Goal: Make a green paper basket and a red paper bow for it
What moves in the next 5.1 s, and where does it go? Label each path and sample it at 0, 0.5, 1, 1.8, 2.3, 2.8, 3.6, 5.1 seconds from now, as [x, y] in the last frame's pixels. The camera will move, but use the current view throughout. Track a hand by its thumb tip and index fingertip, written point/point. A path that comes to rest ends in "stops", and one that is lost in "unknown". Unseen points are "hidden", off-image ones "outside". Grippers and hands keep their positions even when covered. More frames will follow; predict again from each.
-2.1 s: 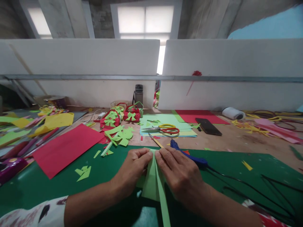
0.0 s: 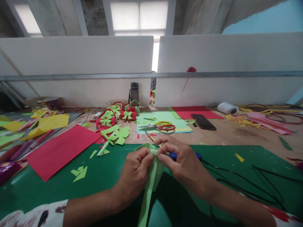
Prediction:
light green paper basket: [152, 166] [153, 167] [153, 168] [152, 167] [152, 168] [149, 164] [150, 166] [136, 137]
light green paper strip: [148, 190] [146, 191] [145, 193] [144, 192] [144, 191] [146, 185] [147, 185] [146, 160]
left hand: [156, 153]/[153, 166] [160, 158]/[155, 166] [160, 159]/[154, 169] [158, 157]/[153, 165] [158, 157]/[152, 166] [155, 156]/[154, 162] [152, 164]/[151, 170] [141, 139]/[141, 140]
right hand: [159, 154]/[160, 161] [159, 152]/[158, 159] [160, 152]/[160, 160] [160, 150]/[161, 158] [157, 151]/[160, 159] [154, 144]/[156, 150] [152, 140]/[154, 147] [144, 153]/[153, 166]

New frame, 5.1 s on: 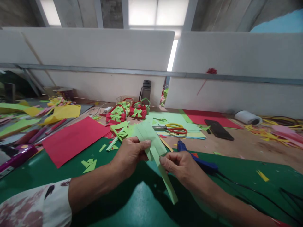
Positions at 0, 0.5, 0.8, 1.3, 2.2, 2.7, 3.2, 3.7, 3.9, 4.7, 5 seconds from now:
light green paper basket: [150, 139] [151, 141] [151, 141] [151, 142] [150, 139] [150, 138] [151, 138] [150, 139] [149, 140] [149, 117] [148, 117]
light green paper strip: [160, 165] [159, 160] [160, 159] [160, 160] [159, 156] [159, 155] [159, 154] [160, 155] [161, 155] [162, 132] [159, 130]
left hand: [156, 141]/[155, 142] [157, 142]/[155, 141] [157, 142]/[155, 143] [152, 140]/[154, 143] [151, 138]/[154, 137] [151, 138]/[154, 138] [153, 137]/[155, 138] [159, 149]/[153, 156] [161, 152]/[152, 157] [160, 125]/[150, 127] [157, 123]/[147, 126]
right hand: [158, 157]/[167, 172] [159, 163]/[165, 173] [159, 162]/[166, 173] [159, 163]/[167, 172] [158, 161]/[160, 165] [157, 159]/[159, 159] [158, 157]/[161, 163] [161, 157]/[165, 163] [161, 157]/[165, 164] [172, 129]/[171, 125] [169, 128]/[166, 124]

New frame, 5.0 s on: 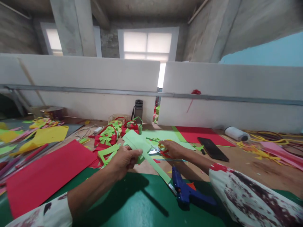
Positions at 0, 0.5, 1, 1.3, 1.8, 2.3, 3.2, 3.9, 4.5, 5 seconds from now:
light green paper basket: [136, 143] [126, 134] [116, 126] [125, 130] [133, 135] [133, 136] [133, 136] [133, 136] [143, 165] [139, 175]
light green paper strip: [149, 159] [141, 142] [134, 129] [142, 133] [148, 138] [148, 139] [147, 139] [134, 140] [140, 167] [136, 175]
scissors with red and yellow handles: [160, 150] [184, 153] [165, 186] [154, 187] [154, 183] [154, 180] [154, 179] [154, 183] hidden hidden
left hand: [146, 151]/[136, 153] [137, 139]/[128, 143] [133, 127]/[126, 131] [142, 129]/[134, 136] [148, 136]/[140, 141] [148, 136]/[142, 141] [146, 137]/[140, 141] [146, 137]/[141, 140] [150, 180]/[145, 174] [144, 191]/[140, 182]
right hand: [161, 151]/[159, 146] [175, 150]/[177, 156] [160, 184]/[156, 178] [142, 179]/[145, 171] [144, 172]/[146, 169] [145, 173]/[146, 171] [145, 173]/[147, 173] [145, 174]/[150, 178] unknown

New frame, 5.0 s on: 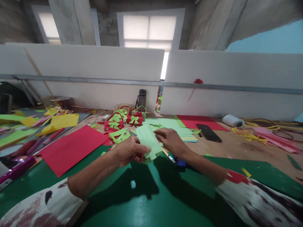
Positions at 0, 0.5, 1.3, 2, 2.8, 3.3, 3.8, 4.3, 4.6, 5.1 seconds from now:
light green paper basket: [148, 143] [151, 149] [153, 157] [160, 165] [156, 167] [156, 164] [156, 168] [159, 165] [160, 166] [161, 169]
light green paper strip: [146, 143] [151, 149] [152, 156] [154, 158] [157, 160] [157, 160] [158, 162] [160, 160] [160, 161] [160, 162]
left hand: [153, 151]/[149, 149] [158, 159]/[154, 155] [160, 164]/[157, 158] [157, 160]/[166, 155] [146, 154]/[157, 147] unknown
right hand: [153, 135]/[152, 135] [167, 160]/[159, 160] [168, 169]/[160, 166] [171, 156]/[173, 166] [180, 171]/[170, 168] [179, 170]/[169, 168] [179, 169]/[170, 167] [181, 168]/[170, 165] [180, 166]/[170, 164] [179, 168]/[168, 163]

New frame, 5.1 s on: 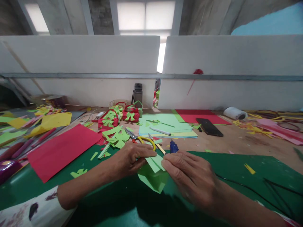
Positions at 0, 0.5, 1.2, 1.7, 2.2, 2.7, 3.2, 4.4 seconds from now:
light green paper basket: [154, 173] [155, 175] [154, 168] [155, 167] [156, 166] [149, 158] [155, 162] [166, 165]
light green paper strip: [153, 165] [155, 167] hidden hidden hidden [150, 150] hidden hidden
left hand: [149, 158]/[159, 159] [157, 163]/[166, 163] [156, 163]/[161, 161] [156, 158]/[160, 161] [151, 157]/[154, 160] [130, 145]/[134, 144] [138, 155]/[142, 155] [154, 153]/[155, 145]
right hand: [174, 172]/[161, 166] [174, 174]/[162, 169] [157, 187]/[159, 164] [161, 167]/[157, 159] [171, 167]/[160, 161] [177, 160]/[167, 156] [167, 158]/[158, 149] [178, 157]/[171, 159]

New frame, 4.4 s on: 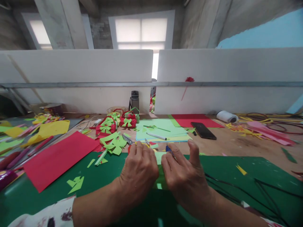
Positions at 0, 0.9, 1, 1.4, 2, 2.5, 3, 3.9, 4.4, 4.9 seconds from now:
light green paper basket: [160, 167] [153, 169] [156, 171] [156, 175] [158, 179] [158, 180] [158, 181] [159, 182] [159, 181] [159, 179]
left hand: [149, 157]/[150, 149] [155, 157]/[150, 168] [156, 160]/[151, 171] [156, 163]/[150, 173] [158, 166]/[168, 170] [162, 163]/[166, 169] [162, 164]/[166, 170] [163, 167]/[167, 171] [161, 166]/[169, 170] [159, 165]/[165, 170]
right hand: [169, 159]/[164, 162] [169, 152]/[162, 154] [169, 154]/[165, 161] [172, 157]/[164, 158] [171, 160]/[170, 171] [173, 159]/[172, 168] [172, 160]/[171, 172] [169, 160]/[169, 169] [173, 163]/[168, 172] [172, 160]/[167, 171]

